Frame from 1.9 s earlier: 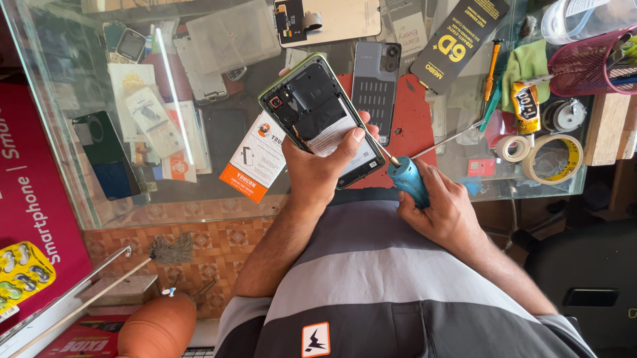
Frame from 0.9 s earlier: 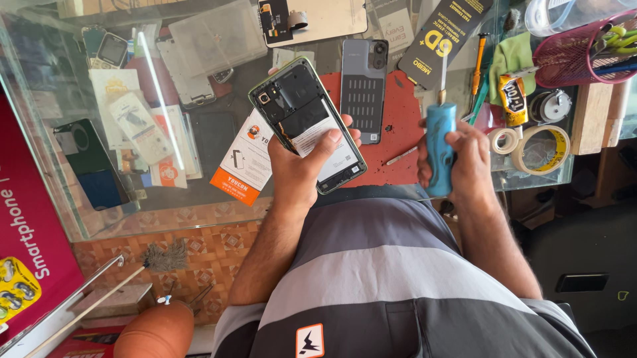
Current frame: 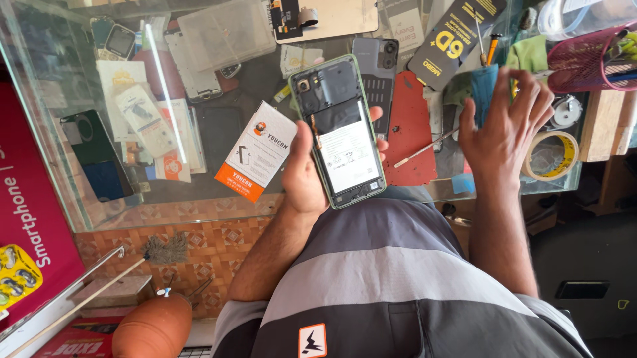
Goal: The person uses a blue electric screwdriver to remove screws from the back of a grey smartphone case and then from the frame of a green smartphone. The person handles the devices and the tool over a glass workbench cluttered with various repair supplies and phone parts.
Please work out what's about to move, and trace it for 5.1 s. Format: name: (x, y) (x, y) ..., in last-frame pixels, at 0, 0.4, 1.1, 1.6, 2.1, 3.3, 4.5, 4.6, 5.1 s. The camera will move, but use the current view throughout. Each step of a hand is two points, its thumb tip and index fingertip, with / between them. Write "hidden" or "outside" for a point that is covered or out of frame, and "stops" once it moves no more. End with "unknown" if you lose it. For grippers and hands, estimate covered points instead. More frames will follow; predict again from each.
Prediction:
green smartphone with open back: (337, 131) (349, 122) (386, 153) (376, 162) (335, 151) (357, 170) (361, 178) stops
blue electric screwdriver: (484, 94) (468, 112) (468, 112) (468, 112) (470, 105) (432, 157) (441, 161) stops
left hand: (296, 123)/(352, 95) (269, 119)/(349, 81) (316, 135)/(395, 118) (345, 137)/(397, 133) (303, 120)/(350, 125) (358, 138)/(368, 124) (363, 150)/(374, 138) stops
right hand: (474, 108)/(501, 77) (449, 131)/(453, 124) (468, 124)/(472, 113) (472, 110)/(480, 104) (471, 100)/(481, 90) (434, 171)/(435, 118) (445, 168)/(440, 124) (446, 173)/(445, 128) (445, 170)/(442, 130)

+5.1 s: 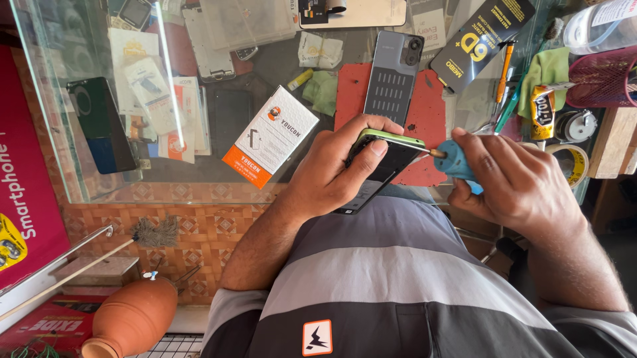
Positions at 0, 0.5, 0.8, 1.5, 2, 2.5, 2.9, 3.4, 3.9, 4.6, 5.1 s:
left hand: (382, 145)/(397, 131) (383, 147)/(397, 134) (384, 150)/(399, 135) (383, 142)/(395, 128) (378, 141)/(391, 125) (377, 142)/(391, 126) (377, 141)/(385, 123) (377, 139)/(386, 125) (377, 142)/(389, 128) (374, 139)/(384, 125) (375, 139)/(385, 124)

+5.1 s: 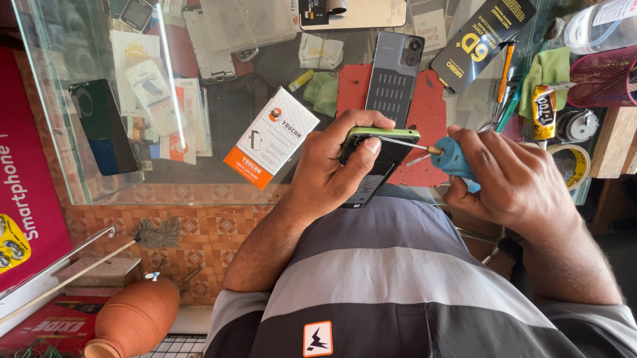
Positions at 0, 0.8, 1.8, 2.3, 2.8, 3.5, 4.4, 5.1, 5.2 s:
green smartphone with open back: (375, 167) (368, 145) (373, 147) (375, 148) (372, 145) (344, 144) (347, 152) (367, 152) (368, 153)
blue electric screwdriver: (454, 160) (450, 164) (436, 169) (434, 170) (433, 169) (474, 151) (431, 149) (468, 146) (456, 151)
thin metal pry tool: (418, 160) (418, 160) (418, 160) (418, 160) (418, 160) (418, 160) hidden (455, 170) (472, 150)
left hand: (375, 140)/(386, 125) (375, 125)/(346, 111) (382, 123)/(383, 100) (384, 125)/(385, 102) (379, 123)/(378, 99) (328, 110)/(324, 92) (314, 131)/(322, 131) (343, 136)/(320, 128) (346, 136)/(320, 126)
right hand: (454, 167)/(457, 124) (446, 178)/(452, 129) (432, 179)/(448, 136) (429, 181)/(443, 136) (427, 181)/(442, 137) (469, 160)/(474, 121) (433, 149)/(419, 126) (466, 155)/(466, 127) (455, 163)/(454, 133)

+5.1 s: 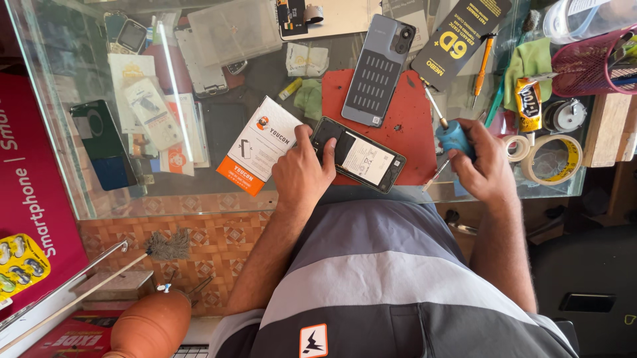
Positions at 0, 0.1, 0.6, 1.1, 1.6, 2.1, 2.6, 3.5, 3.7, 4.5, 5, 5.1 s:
blue electric screwdriver: (456, 142) (444, 147) (416, 195) (408, 197) (404, 193) (464, 166) (411, 168) (400, 172) (396, 170) stops
grey smartphone back cover: (378, 71) (378, 71) (378, 71) (378, 71) (378, 71) (378, 71) (378, 71) (407, 81) (410, 87) stops
thin metal pry tool: (444, 166) (458, 145) stops
left hand: (333, 140)/(310, 133) (335, 140)/(309, 132) (342, 176)/(341, 169) (340, 172)/(332, 176) (337, 165)/(327, 174) (269, 111)/(260, 118) (331, 154)/(300, 137) (352, 124)/(340, 109) (351, 124)/(347, 113) (350, 124)/(342, 115) (348, 124)/(340, 113) (343, 122)/(327, 105)
right hand: (454, 151)/(452, 124) (443, 159)/(440, 130) (423, 210)/(405, 178) (410, 215)/(406, 172) (407, 209)/(408, 172) (460, 179)/(466, 144) (414, 173)/(407, 157) (403, 181)/(397, 158) (395, 180)/(395, 151) (387, 180)/(394, 146) stops

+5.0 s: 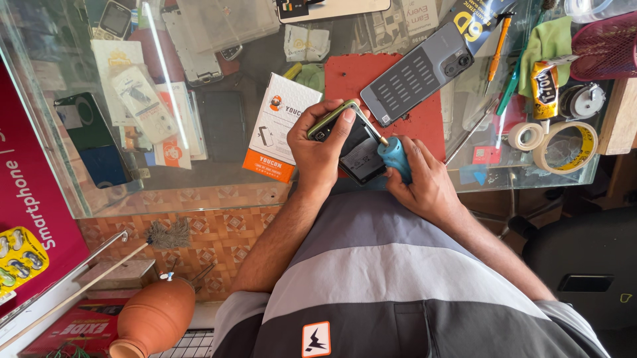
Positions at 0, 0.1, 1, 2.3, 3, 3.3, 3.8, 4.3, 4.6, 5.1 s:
green smartphone with open back: (349, 142) (349, 141) (340, 127) (336, 123) (335, 125) (335, 127) (340, 131) (348, 133) (347, 130) (347, 140)
blue electric screwdriver: (395, 159) (398, 161) (412, 175) (433, 178) (425, 174) (421, 173) (420, 170) (422, 166) (421, 182) (431, 180)
left hand: (349, 114)/(340, 101) (344, 111)/(327, 94) (367, 133)/(361, 108) (378, 136)/(372, 113) (376, 138)/(366, 114) (378, 136)/(371, 120) (379, 138)/(375, 125) (382, 137)/(373, 120) (339, 125)/(363, 99) (356, 123)/(357, 102)
right hand: (391, 171)/(398, 136) (392, 173)/(397, 140) (416, 172)/(400, 145) (426, 190)/(439, 150) (418, 186)/(428, 147) (417, 185)/(426, 145) (413, 184)/(422, 144) (418, 183)/(421, 144) (421, 183)/(411, 159) (433, 181)/(419, 156)

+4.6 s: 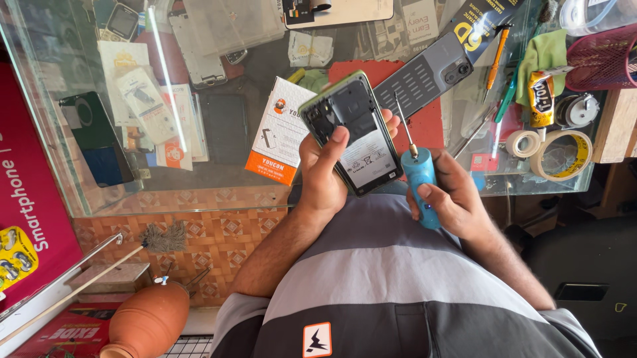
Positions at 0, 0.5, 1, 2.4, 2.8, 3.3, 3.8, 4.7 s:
green smartphone with open back: (351, 133) (351, 143) (336, 136) (330, 131) (339, 128) (331, 140) (342, 150) (428, 134)
blue electric screwdriver: (421, 186) (431, 185) (428, 185) (435, 161) (407, 147) (431, 133) (407, 93) (478, 91)
left hand: (344, 128)/(367, 103) (359, 127)/(361, 106) (341, 120)/(334, 99) (326, 113)/(316, 91) (338, 121)/(317, 101) (331, 141)/(316, 121) (334, 153)/(314, 124) (355, 129)/(360, 116)
right hand: (422, 187)/(412, 163) (433, 185)/(420, 161) (425, 197)/(433, 154) (428, 172)/(439, 135) (405, 151)/(403, 130) (406, 142)/(427, 118) (399, 105)/(421, 71) (439, 175)/(409, 136)

